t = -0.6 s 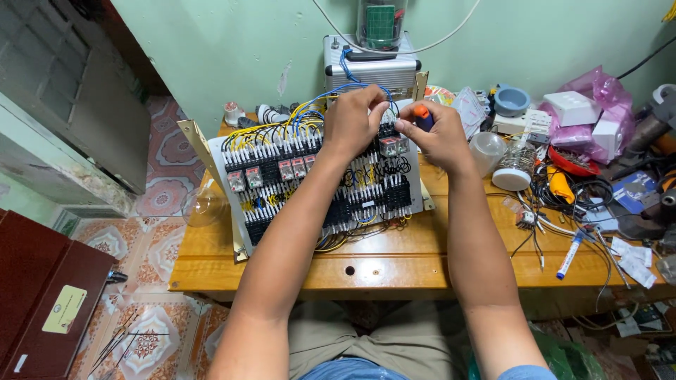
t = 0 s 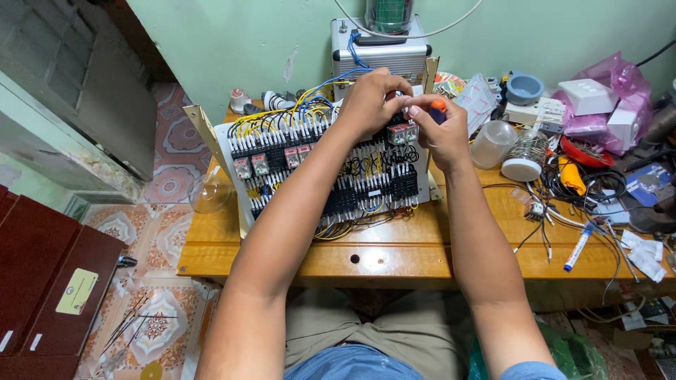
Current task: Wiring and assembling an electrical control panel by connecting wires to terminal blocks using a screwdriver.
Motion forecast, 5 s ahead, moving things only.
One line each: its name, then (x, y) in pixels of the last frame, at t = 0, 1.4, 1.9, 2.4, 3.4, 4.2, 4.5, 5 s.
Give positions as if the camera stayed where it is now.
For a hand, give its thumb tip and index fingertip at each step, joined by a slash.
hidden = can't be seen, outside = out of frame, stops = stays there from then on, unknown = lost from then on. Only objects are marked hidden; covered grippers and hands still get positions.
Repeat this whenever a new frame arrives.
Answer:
orange and blue screwdriver: (436, 111) (454, 129) (457, 118) (460, 116) (437, 126) (433, 128) stops
left hand: (409, 99)/(412, 99) (404, 105)/(406, 92) (404, 107)/(408, 92) (402, 106)/(407, 96) stops
right hand: (411, 109)/(411, 103) (461, 91)/(453, 84) (483, 84)/(473, 76) (489, 85)/(479, 75) (448, 124)/(461, 116) (438, 126)/(450, 118) (435, 127)/(448, 119) (433, 126)/(445, 119)

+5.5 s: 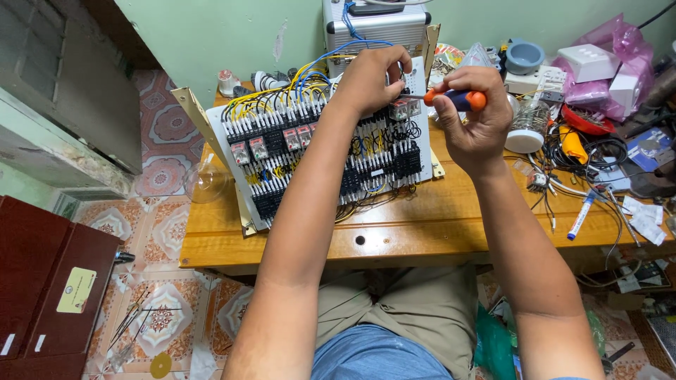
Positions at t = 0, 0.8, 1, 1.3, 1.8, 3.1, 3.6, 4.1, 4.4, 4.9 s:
orange and blue screwdriver: (435, 98) (436, 103) (433, 104) (432, 104) (431, 101) (427, 99) (425, 100) (474, 153) (459, 206) (457, 207)
blue wire: (360, 42) (360, 41) (361, 41) (361, 42) (360, 41) (360, 42) (362, 41) (337, 51) (392, 50) (398, 66)
left hand: (399, 84)/(407, 74) (400, 84)/(406, 74) (399, 83)/(406, 74) (399, 84)/(406, 75) (399, 83)/(406, 73) (398, 84)/(407, 74) (399, 84)/(408, 74) (401, 59)/(395, 52) (392, 56)/(381, 53) (248, 201)/(240, 196)
right hand: (440, 95)/(453, 87) (428, 102)/(444, 89) (431, 113)/(442, 90) (435, 115)/(443, 91) (432, 112)/(441, 71) (427, 102)/(433, 64) (421, 96)/(434, 77) (500, 140)/(505, 145) (481, 194)/(485, 198) (475, 191)/(477, 194)

